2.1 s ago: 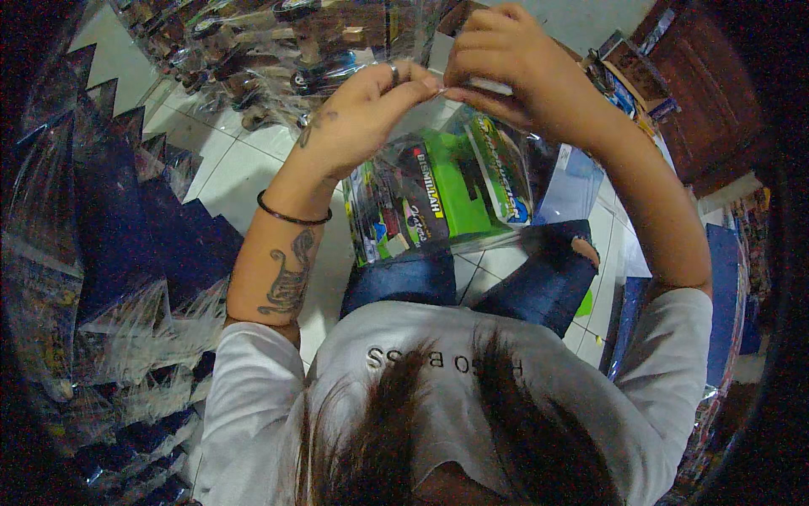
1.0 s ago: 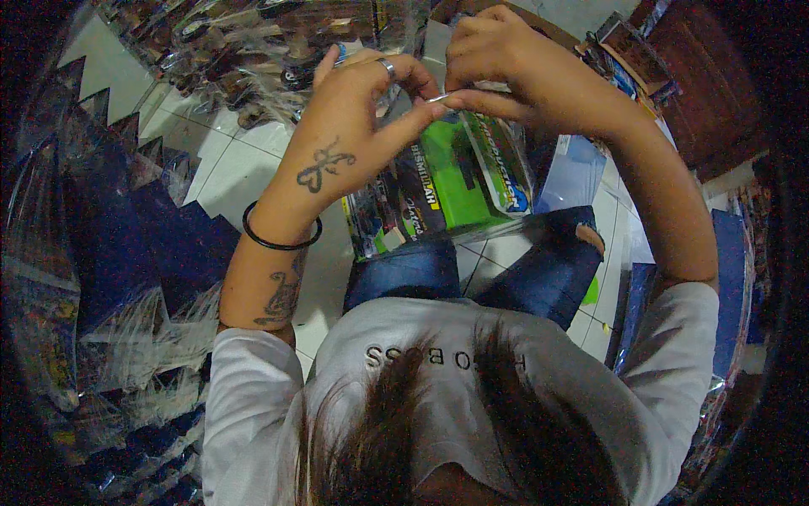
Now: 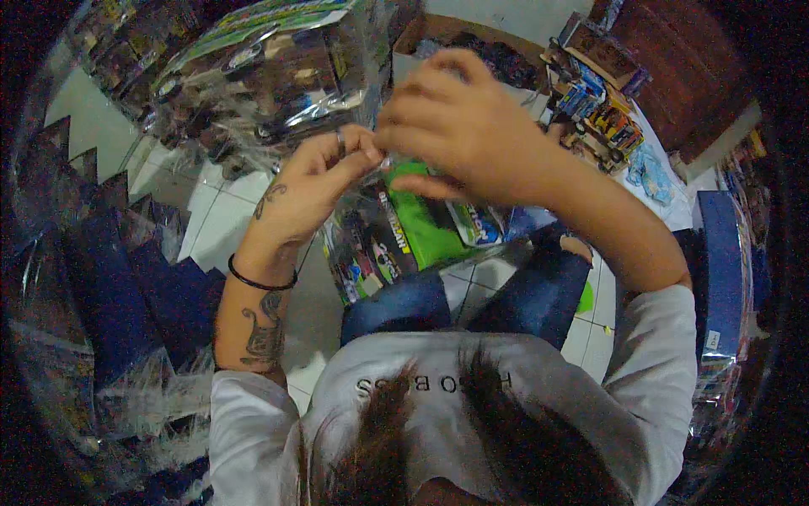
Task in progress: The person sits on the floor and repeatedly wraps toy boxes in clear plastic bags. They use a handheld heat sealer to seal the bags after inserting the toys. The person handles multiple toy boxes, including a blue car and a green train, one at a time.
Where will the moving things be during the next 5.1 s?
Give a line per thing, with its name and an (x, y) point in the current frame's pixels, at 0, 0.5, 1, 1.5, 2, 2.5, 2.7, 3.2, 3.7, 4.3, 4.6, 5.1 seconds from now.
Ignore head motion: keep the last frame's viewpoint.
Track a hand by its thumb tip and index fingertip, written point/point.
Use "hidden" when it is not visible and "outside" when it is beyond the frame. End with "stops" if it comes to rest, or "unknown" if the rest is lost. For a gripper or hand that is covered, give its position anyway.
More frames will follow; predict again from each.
left hand: (379, 153)/(380, 162) (381, 179)/(375, 172) (350, 193)/(337, 177) (399, 169)/(399, 179) (397, 191)/(389, 182) (382, 199)/(371, 181) (391, 180)/(389, 175) (407, 200)/(395, 191) (346, 216)/(331, 210) (404, 173)/(404, 176) (403, 186)/(396, 175) (350, 220)/(346, 211)
right hand: (406, 174)/(401, 148) (430, 169)/(427, 147) (409, 178)/(415, 163) (422, 176)/(416, 158) (451, 159)/(448, 136) (419, 186)/(418, 172) (422, 177)/(420, 159) (446, 188)/(446, 167) (431, 182)/(434, 166) (431, 179)/(424, 154) (423, 187)/(421, 168) (414, 201)/(417, 181)

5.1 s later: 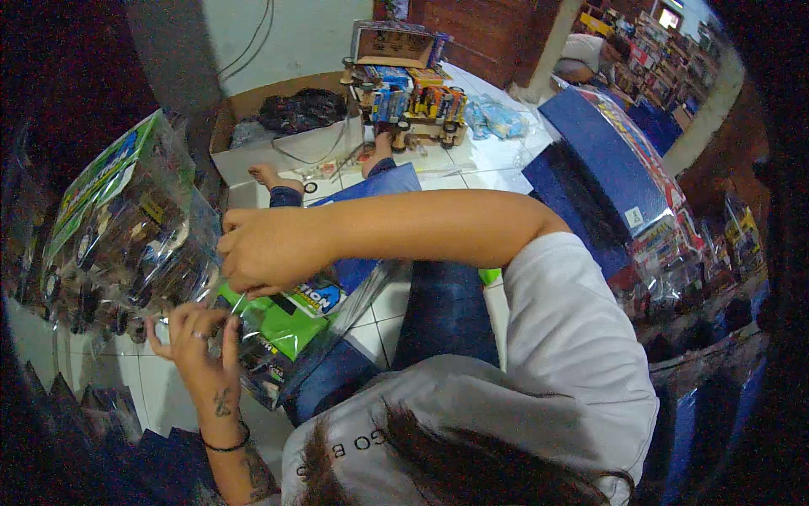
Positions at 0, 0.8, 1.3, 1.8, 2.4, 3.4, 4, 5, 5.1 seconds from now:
green toy truck in clear plastic bag: (310, 297) (295, 301) (298, 282) (289, 297) (298, 301) (296, 295) (288, 306) (299, 295) (301, 293)
green and orange tape dispenser: (489, 275) (489, 275) (489, 275) (489, 275) (489, 275) (489, 275) (489, 275) (485, 251) (499, 222)
left hand: (226, 330)/(218, 325) (245, 273)/(250, 277) (260, 290)/(254, 287) (233, 347)/(224, 342) (257, 283)/(259, 285) (252, 335)/(246, 333) (252, 353)/(243, 349) (342, 354)/(293, 323) (343, 355)/(296, 320)
right hand: (256, 294)/(251, 275) (266, 269)/(249, 259) (295, 234)/(288, 217) (288, 271)/(276, 263) (283, 276)/(270, 266) (296, 272)/(281, 258) (284, 354)/(265, 337) (494, 242)/(500, 236) (509, 216)/(507, 215)

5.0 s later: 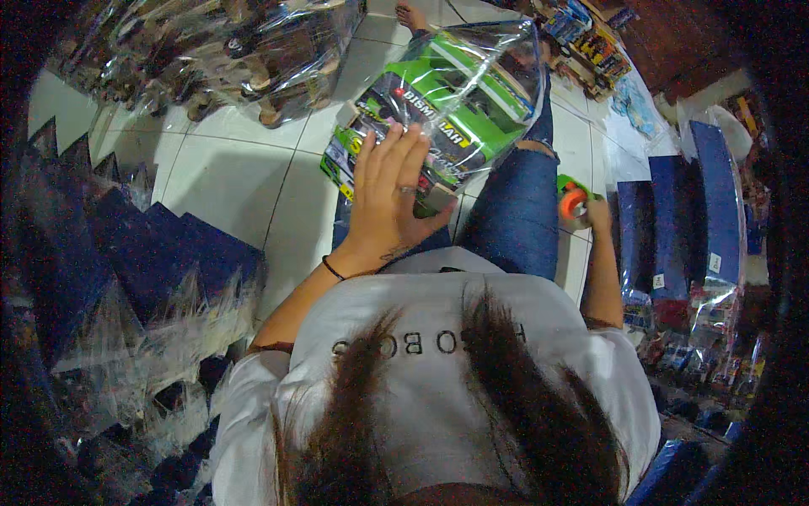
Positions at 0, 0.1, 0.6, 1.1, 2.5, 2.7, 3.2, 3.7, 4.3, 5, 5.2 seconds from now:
green toy truck in clear plastic bag: (445, 111) (446, 112) (447, 112) (442, 145) (431, 88) (418, 84) outside outside outside stops
green and orange tape dispenser: (573, 200) (605, 181) (349, 77) (399, 112) hidden hidden (587, 195) stops
red toy truck in clear plastic bag: (720, 209) (720, 209) (720, 209) (720, 209) (720, 209) (720, 209) (720, 209) (720, 209) (720, 209) (704, 199) (711, 182)
left hand: (445, 200)/(430, 132) (444, 203)/(432, 134) (444, 205)/(434, 135) (447, 207)/(433, 163) (374, 168)/(299, 117) (286, 148)/(267, 142) outside unknown
right hand: (585, 198)/(591, 196) (615, 182)/(613, 180) (365, 66)/(371, 43) (444, 139)/(412, 84) (567, 108)/(567, 111) (566, 87)/(542, 81) (663, 76)/(632, 52) unknown

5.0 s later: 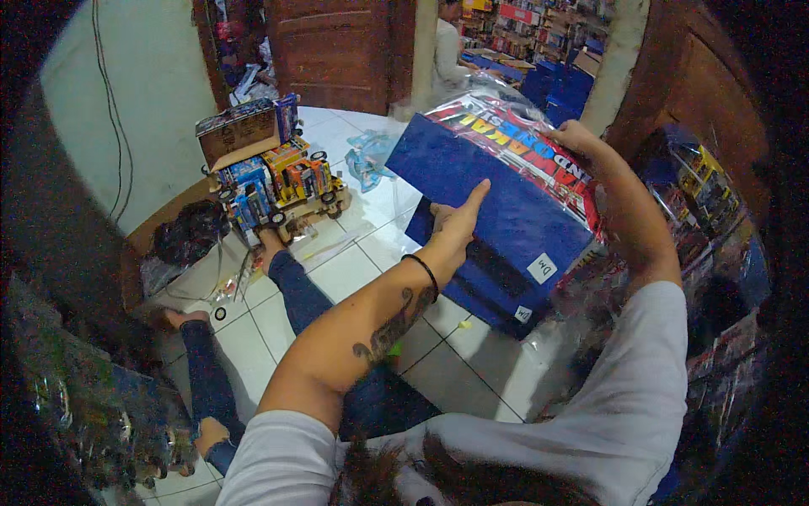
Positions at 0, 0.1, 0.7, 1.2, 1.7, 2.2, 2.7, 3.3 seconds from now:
red toy truck in clear plastic bag: (506, 190) (488, 184) (242, 390) (276, 396) (285, 387) stops
left hand: (479, 187)/(444, 205) (457, 179)/(408, 199) (211, 291)/(204, 245) (267, 418)/(225, 367) outside outside outside outside
right hand: (540, 135)/(559, 142) (528, 112)/(546, 121) (298, 392)/(283, 389) (434, 298)/(435, 271) (426, 310)/(416, 293) (422, 302)/(408, 295) (422, 294)/(408, 288) (426, 307)/(418, 304)

